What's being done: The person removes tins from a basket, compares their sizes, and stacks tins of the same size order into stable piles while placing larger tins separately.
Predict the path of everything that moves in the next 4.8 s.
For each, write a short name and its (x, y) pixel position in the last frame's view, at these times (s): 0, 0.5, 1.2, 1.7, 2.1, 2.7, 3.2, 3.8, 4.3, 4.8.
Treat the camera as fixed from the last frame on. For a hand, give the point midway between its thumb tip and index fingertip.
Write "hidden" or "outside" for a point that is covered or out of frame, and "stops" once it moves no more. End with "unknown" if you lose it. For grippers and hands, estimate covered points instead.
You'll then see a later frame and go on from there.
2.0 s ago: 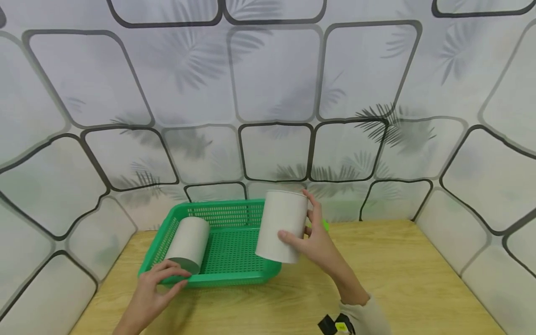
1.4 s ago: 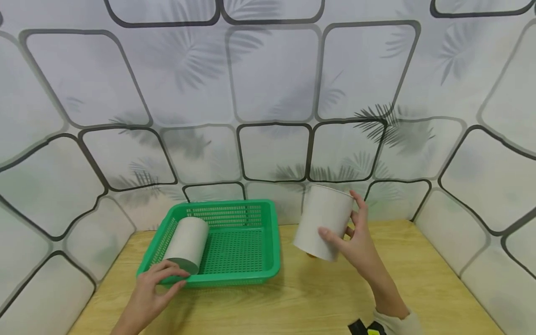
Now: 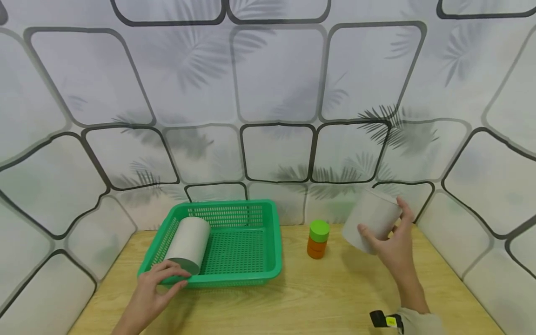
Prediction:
white cylindrical tin: (372, 221) (366, 230) (362, 234) (362, 233) (359, 230) stops
right hand: (380, 213) (368, 224) (364, 228) (362, 228) (359, 228) (362, 224) (356, 217) (298, 230) (242, 227) (215, 224)

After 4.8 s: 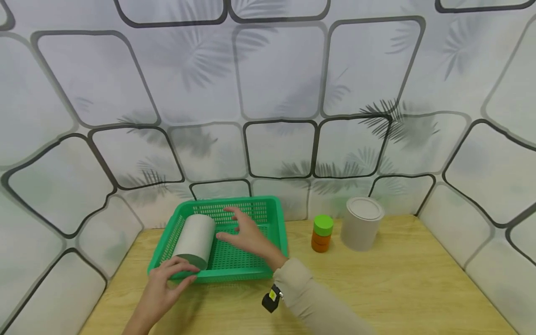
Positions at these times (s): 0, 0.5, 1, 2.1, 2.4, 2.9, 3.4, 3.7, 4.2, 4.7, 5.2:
white cylindrical tin: (195, 242) (195, 242) (194, 241) (193, 241) (193, 241) (195, 239) (201, 237) (206, 231) (218, 220) (234, 215) (262, 221)
right hand: (221, 220) (206, 227) (202, 225) (200, 224) (199, 225) (200, 224) (207, 220) (213, 214) (227, 203) (245, 200) (273, 208)

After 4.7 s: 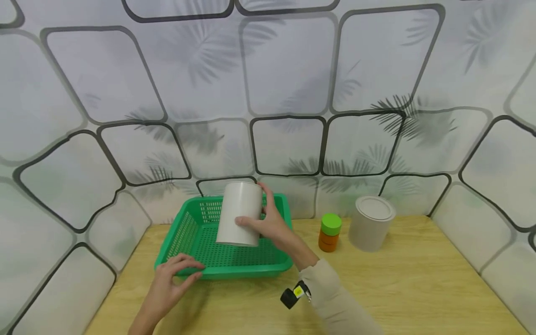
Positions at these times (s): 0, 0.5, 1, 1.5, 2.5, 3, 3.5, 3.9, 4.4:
white cylindrical tin: (240, 214) (267, 221) (296, 238) (337, 249) (393, 262) (397, 262) (395, 260) stops
right hand: (250, 199) (279, 207) (309, 222) (350, 235) (398, 253) (400, 254) (399, 253) (396, 255) (394, 255)

